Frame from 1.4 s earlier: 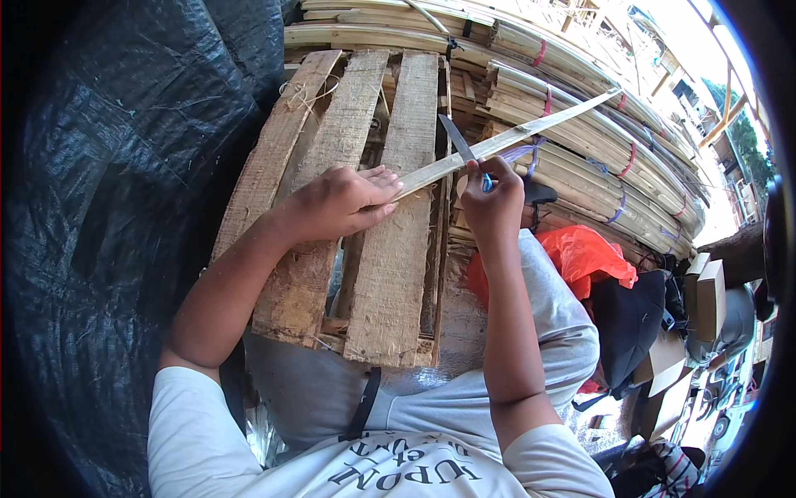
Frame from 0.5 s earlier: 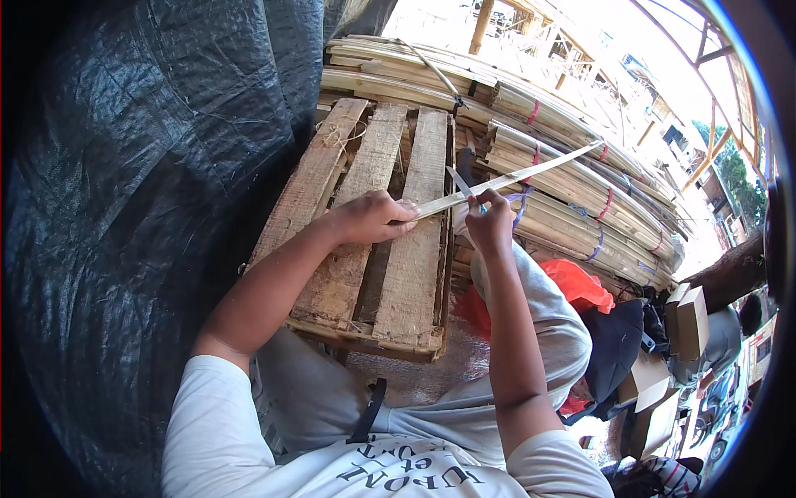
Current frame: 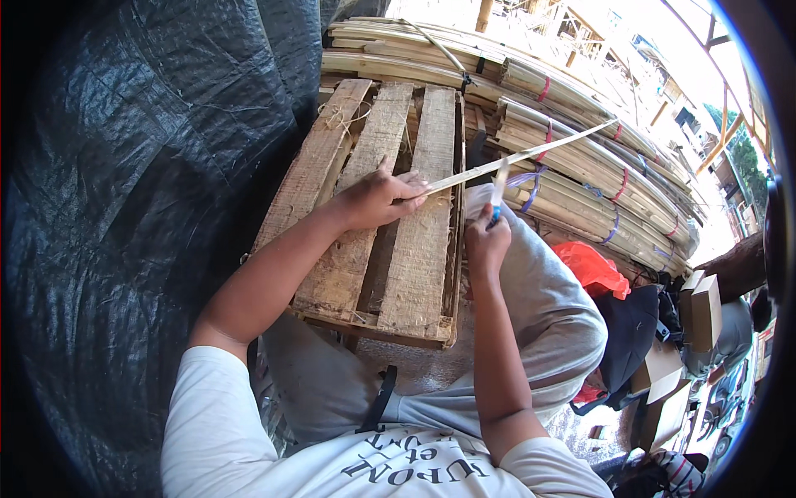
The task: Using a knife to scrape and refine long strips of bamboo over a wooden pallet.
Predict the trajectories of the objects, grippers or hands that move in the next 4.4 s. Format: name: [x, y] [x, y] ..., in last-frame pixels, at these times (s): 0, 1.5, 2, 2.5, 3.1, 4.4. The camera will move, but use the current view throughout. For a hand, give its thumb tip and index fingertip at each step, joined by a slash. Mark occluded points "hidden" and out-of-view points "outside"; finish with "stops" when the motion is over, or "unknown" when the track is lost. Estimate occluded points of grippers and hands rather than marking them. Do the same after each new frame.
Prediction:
long thin bamboo strip: [510, 159] [514, 155] [515, 153] [512, 155] [531, 157] [527, 155]
knife with blue handle: [499, 192] [454, 255] [460, 249] [470, 252] [473, 136] [482, 177]
left hand: [417, 205]/[427, 192] [394, 186]/[404, 171] [395, 178]/[401, 165] [399, 179]/[406, 165] [400, 179]/[405, 164] [392, 194]/[402, 175]
right hand: [480, 205]/[478, 222] [429, 257]/[431, 271] [432, 256]/[435, 268] [452, 246]/[454, 247] [466, 172]/[483, 184] [461, 192]/[465, 210]

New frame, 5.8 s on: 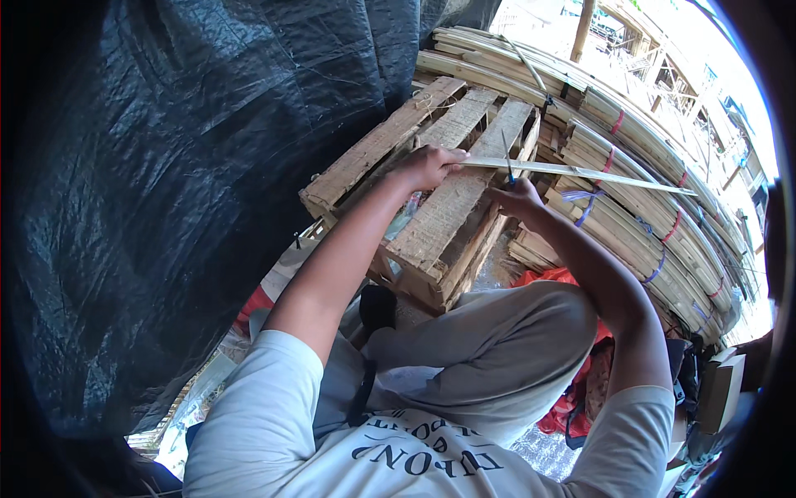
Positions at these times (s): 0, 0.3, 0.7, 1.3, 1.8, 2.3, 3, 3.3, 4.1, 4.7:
long thin bamboo strip: [560, 169] [557, 172] [554, 174] [565, 179] [558, 174] [557, 175] [571, 181] [577, 180] [561, 192] [561, 199]
knife with blue handle: [509, 167] [522, 170] [519, 170] [522, 175] [526, 182] [519, 233] [524, 256] [513, 250] [567, 214] [547, 204]
left hand: [464, 170]/[473, 156] [449, 184]/[458, 172] [447, 179]/[459, 168] [447, 186]/[463, 170] [447, 184]/[462, 169] [445, 192]/[462, 176] [462, 204]/[475, 184] [452, 208]/[459, 199] [448, 239]/[456, 222] [444, 245]/[455, 225]
right hand: [490, 190]/[499, 202] [494, 188]/[502, 203] [494, 185]/[499, 199] [496, 189]/[503, 202] [502, 197]/[505, 213] [486, 227]/[497, 249] [498, 254]/[499, 266] [487, 247]/[493, 266] [568, 223]/[569, 231] [550, 220]/[548, 216]

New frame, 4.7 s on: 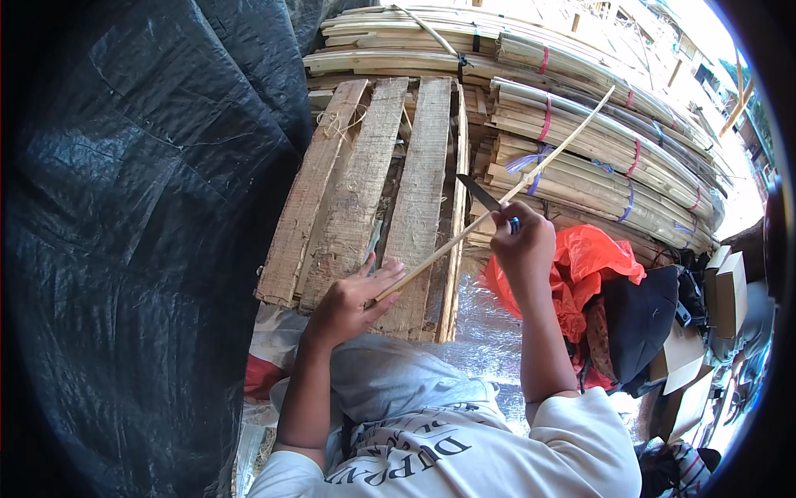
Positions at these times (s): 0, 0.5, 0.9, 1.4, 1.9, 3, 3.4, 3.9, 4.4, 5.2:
knife with blue handle: [493, 204] [484, 211] [491, 204] [508, 207] [502, 213] [511, 209] [502, 216] [437, 242] [491, 213] [479, 223]
left hand: [397, 297]/[401, 269] [390, 289]/[393, 266] [387, 287]/[392, 267] [387, 286]/[394, 265] [383, 288]/[391, 266] [391, 285]/[398, 263] [391, 284]/[399, 263] [387, 284]/[393, 264] [381, 283]/[386, 262] [383, 281]/[389, 259]
right hand: [501, 221]/[498, 217] [494, 227]/[489, 223] [500, 222]/[501, 217] [519, 222]/[517, 218] [509, 228]/[507, 227] [514, 223]/[514, 224] [508, 234]/[507, 234] [451, 265]/[451, 264] [493, 236]/[492, 233] [485, 242]/[483, 236]

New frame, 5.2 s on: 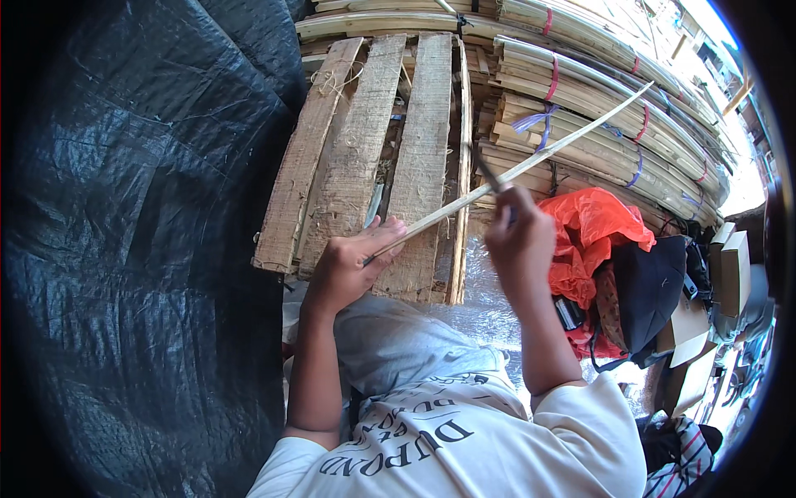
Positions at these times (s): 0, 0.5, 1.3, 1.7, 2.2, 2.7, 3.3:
long thin bamboo strip: [517, 169] [517, 169] [502, 153] [510, 146] [498, 155] [498, 168] [491, 170]
knife with blue handle: [495, 184] [411, 230] [466, 164] [529, 161] [522, 151] [548, 147] [527, 150]
left hand: [398, 249]/[402, 225] [398, 250]/[403, 229] [384, 235]/[390, 217] [354, 240]/[362, 225] [329, 256]/[337, 236] [410, 223]/[402, 213] [412, 219]/[398, 213]
right hand: [502, 204]/[500, 197] [427, 256]/[426, 246] [458, 177]/[473, 185] [518, 153]/[514, 177] [503, 147]/[504, 166] [558, 154]/[561, 158] [532, 159]/[533, 166]

